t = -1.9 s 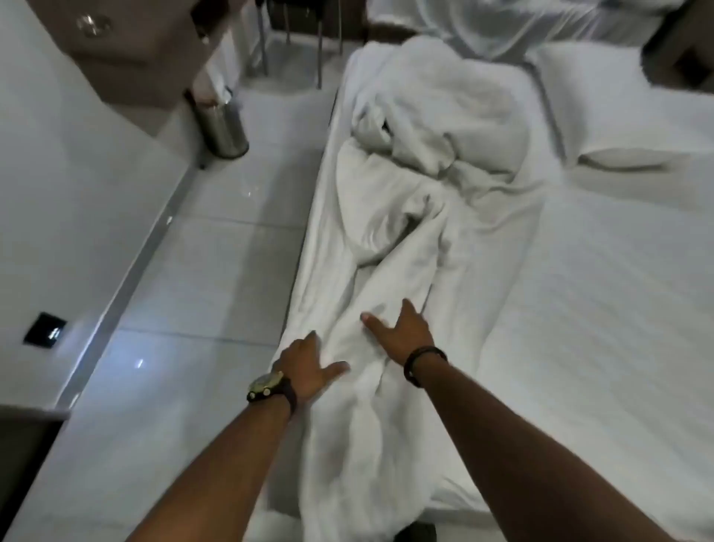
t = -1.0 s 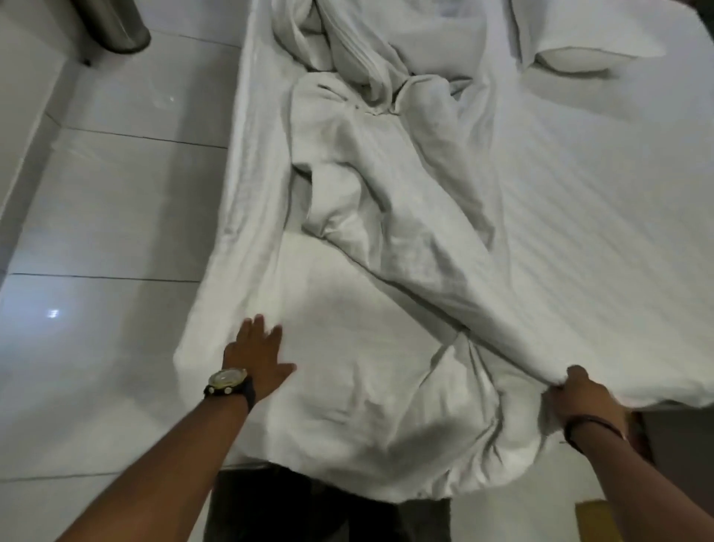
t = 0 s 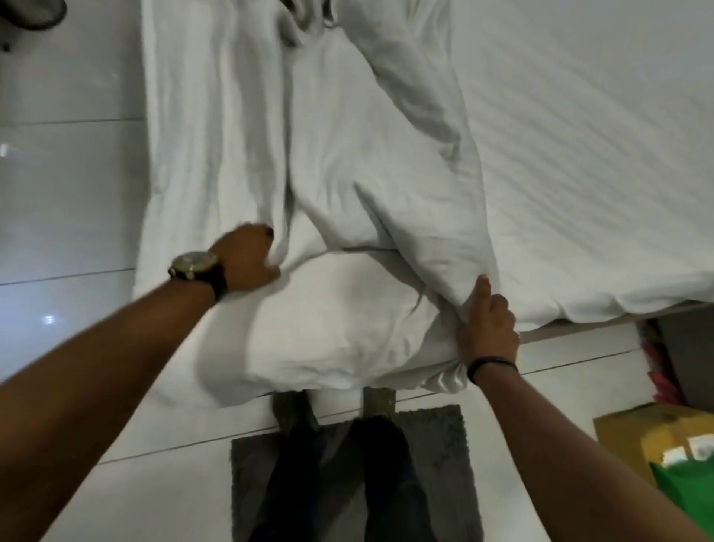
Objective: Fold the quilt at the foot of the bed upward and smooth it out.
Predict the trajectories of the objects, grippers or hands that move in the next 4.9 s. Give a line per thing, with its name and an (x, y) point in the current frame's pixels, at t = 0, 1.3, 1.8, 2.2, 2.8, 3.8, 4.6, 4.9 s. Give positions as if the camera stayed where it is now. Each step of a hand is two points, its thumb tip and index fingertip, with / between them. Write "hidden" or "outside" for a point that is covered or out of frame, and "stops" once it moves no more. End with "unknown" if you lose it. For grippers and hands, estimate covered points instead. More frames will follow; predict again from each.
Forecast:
white quilt: (335, 145) (334, 183) (344, 217) (331, 194) (331, 194) (355, 164) (316, 134) (328, 149)
left hand: (281, 266)/(264, 240) (238, 486)/(226, 440) (211, 536)/(197, 503) (135, 503)/(78, 495) (327, 345)/(327, 308) (333, 245)/(322, 198) (234, 179)/(266, 138) (244, 188)/(278, 143)
right hand: (468, 313)/(487, 279) (471, 370)/(467, 355) (499, 482)/(490, 476) (443, 502)/(459, 456) (355, 302)/(355, 274) (435, 205)/(453, 179) (260, 198)/(331, 205) (263, 198)/(333, 208)

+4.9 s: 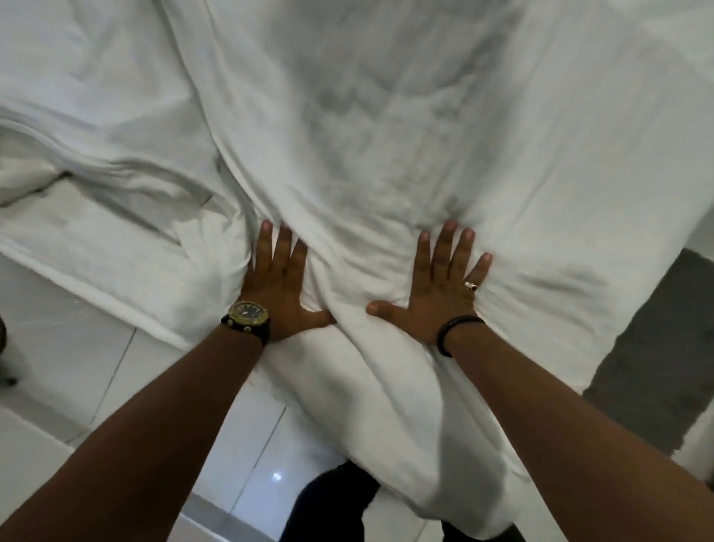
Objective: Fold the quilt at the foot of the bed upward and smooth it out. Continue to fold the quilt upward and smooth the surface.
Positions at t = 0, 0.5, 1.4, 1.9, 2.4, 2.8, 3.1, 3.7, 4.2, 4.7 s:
white quilt: (335, 179) (276, 156) (193, 160) (228, 153) (261, 156) (321, 146) (337, 127) (177, 84) (81, 47) (45, 60)
left hand: (337, 313)/(299, 236) (306, 339)/(311, 228) (168, 331)/(183, 276) (185, 314)/(193, 240) (252, 248)/(254, 182) (317, 118)/(326, 27) (357, 72)/outside (165, 55)/outside outside outside
right hand: (369, 306)/(427, 231) (427, 292)/(488, 291) (188, 357)/(242, 314) (314, 366)/(378, 353) (347, 288)/(406, 285) (526, 140)/(583, 133) (362, 45)/(398, 7) (194, 48)/(250, 37) outside (99, 284)/(143, 239)

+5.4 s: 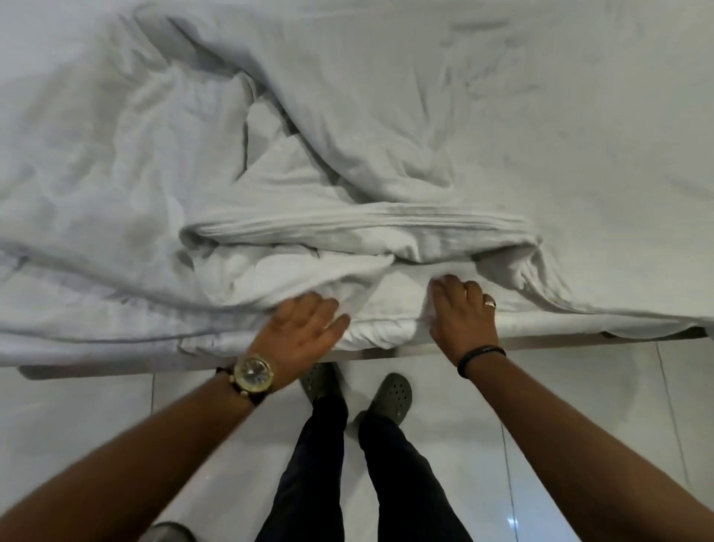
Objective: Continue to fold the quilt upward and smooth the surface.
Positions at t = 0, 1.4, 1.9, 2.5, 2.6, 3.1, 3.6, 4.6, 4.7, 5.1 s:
white quilt: (368, 168) (368, 177) (341, 181) (302, 194) (313, 195) (319, 210) (362, 200) (411, 154) (409, 144) (382, 159)
left hand: (318, 322)/(333, 307) (167, 229)/(168, 232) (262, 322)/(249, 317) (35, 326)/outside (114, 327)/(87, 262) (239, 419)/(255, 392) (302, 278)/(273, 236) (391, 115)/(372, 71) (382, 100)/(357, 55) (381, 92)/(357, 51)
right hand: (452, 320)/(445, 289) (430, 290)/(427, 262) (387, 319)/(382, 289) (387, 350)/(379, 334) (378, 354)/(373, 333) (383, 384)/(373, 367) (421, 272)/(437, 239) (423, 95)/(438, 68) (441, 80)/(464, 52) (438, 70)/(467, 52)

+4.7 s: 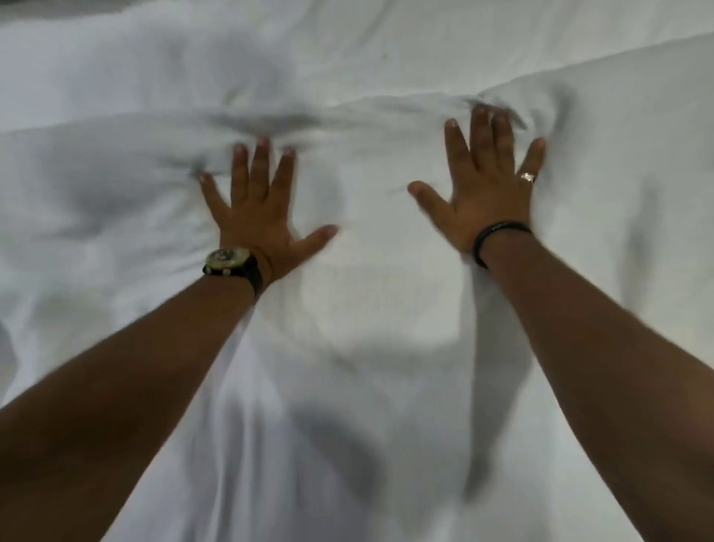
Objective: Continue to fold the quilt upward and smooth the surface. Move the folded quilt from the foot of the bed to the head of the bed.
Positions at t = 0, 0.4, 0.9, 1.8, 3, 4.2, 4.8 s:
white quilt: (374, 291) (345, 309) (176, 399) (160, 375) (28, 411) outside outside
left hand: (326, 226)/(280, 153) (312, 244)/(273, 158) outside outside outside outside outside
right hand: (419, 185)/(458, 129) (411, 182)/(464, 129) outside/(4, 491) (23, 494)/(64, 449) outside outside outside

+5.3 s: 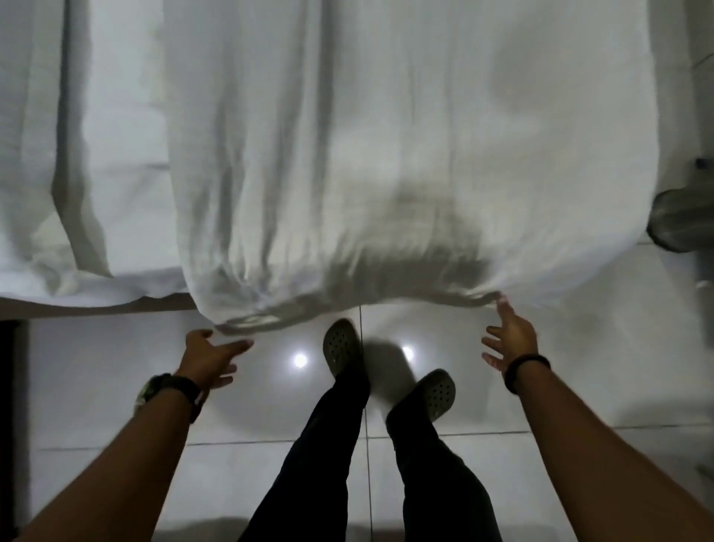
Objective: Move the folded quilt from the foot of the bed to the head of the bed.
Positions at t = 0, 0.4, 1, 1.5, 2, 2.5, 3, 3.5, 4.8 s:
white quilt: (407, 140) (372, 186) (391, 164) (405, 126) (410, 132) (428, 156) outside outside outside
left hand: (251, 341)/(217, 330) (267, 315)/(251, 296) (214, 412)/(221, 408) (302, 365)/(355, 351) (249, 433)/(225, 439) (241, 513)/(215, 501) outside outside (322, 91)/(282, 50)
right hand: (493, 297)/(488, 314) (465, 281)/(439, 286) (502, 284)/(496, 273) (602, 425)/(637, 392) (577, 465)/(584, 443) (682, 529)/(686, 511) outside outside (541, 84)/(583, 49)

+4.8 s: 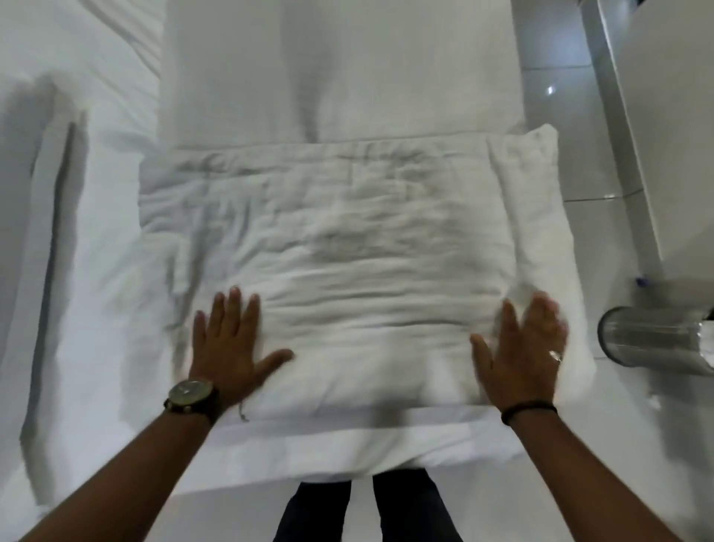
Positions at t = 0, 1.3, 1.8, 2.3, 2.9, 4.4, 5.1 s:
white quilt: (357, 207) (360, 253) (326, 267) (278, 452) outside (328, 205) (297, 216)
left hand: (287, 351)/(253, 297) (233, 446)/(243, 383) (185, 413)/(193, 403) outside outside (256, 279)/(231, 245) (189, 386)/(203, 370)
right hand: (478, 337)/(510, 305) (471, 427)/(463, 380) (508, 422)/(497, 398) outside outside (409, 271)/(444, 243) (492, 383)/(484, 367)

